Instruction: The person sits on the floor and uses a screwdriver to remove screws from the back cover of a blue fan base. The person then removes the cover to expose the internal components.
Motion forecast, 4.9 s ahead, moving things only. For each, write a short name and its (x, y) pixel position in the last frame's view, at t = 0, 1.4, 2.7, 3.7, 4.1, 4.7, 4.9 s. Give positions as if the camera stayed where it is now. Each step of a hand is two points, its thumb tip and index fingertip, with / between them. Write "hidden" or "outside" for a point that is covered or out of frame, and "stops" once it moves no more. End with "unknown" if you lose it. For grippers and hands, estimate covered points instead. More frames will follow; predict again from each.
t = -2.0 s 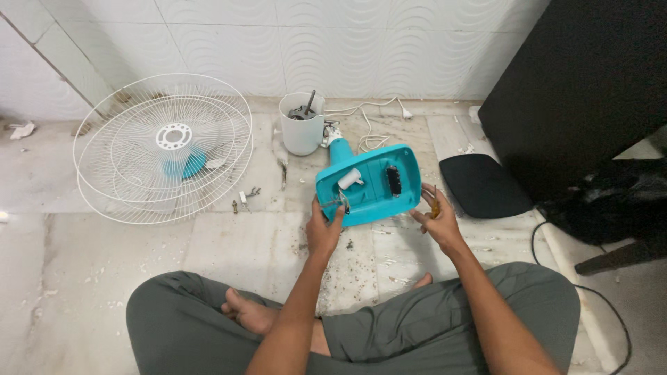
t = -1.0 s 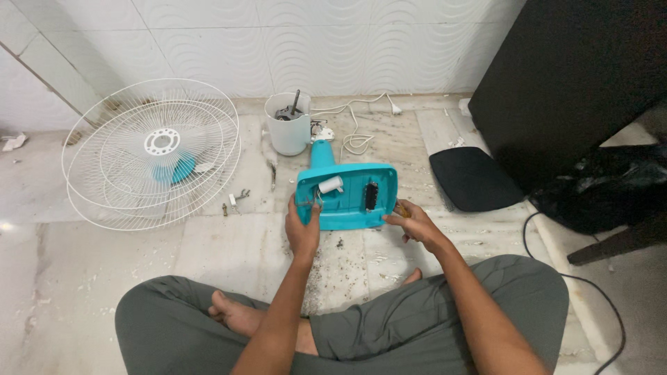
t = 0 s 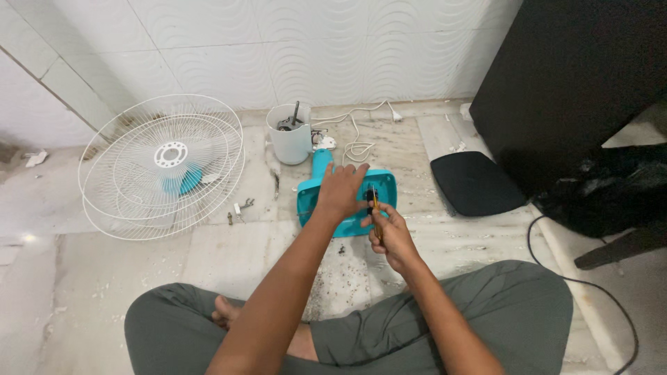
right hand: (376, 212)/(370, 207) (383, 209)/(371, 207) (384, 206)/(373, 205) (386, 209)/(372, 210) (384, 208)/(373, 206) (373, 213)/(369, 210) (393, 209)/(375, 210)

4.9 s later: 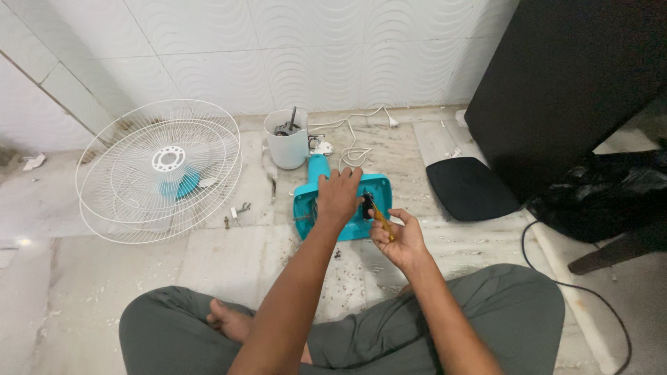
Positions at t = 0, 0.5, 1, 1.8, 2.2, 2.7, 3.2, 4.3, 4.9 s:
right hand: (391, 214)/(373, 214) (377, 220)/(373, 212) (378, 219)/(377, 205) (374, 218)/(370, 227) (375, 222)/(377, 215) (379, 219)/(362, 218) (372, 223)/(377, 225) (374, 217)/(377, 214) (383, 215)/(377, 216)

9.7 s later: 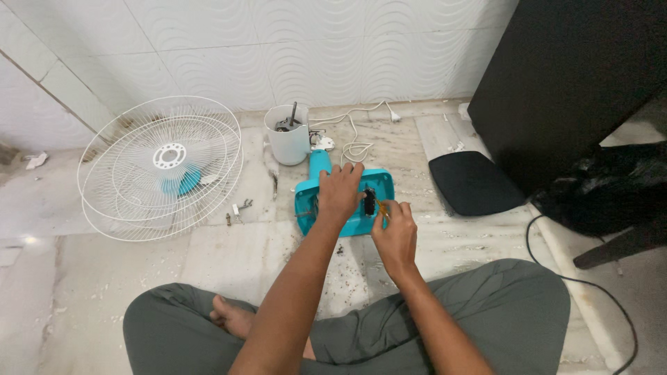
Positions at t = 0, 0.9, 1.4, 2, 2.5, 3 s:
right hand: (380, 210)/(383, 200) (382, 210)/(387, 205) (378, 212)/(387, 206) (375, 195)/(375, 188) stops

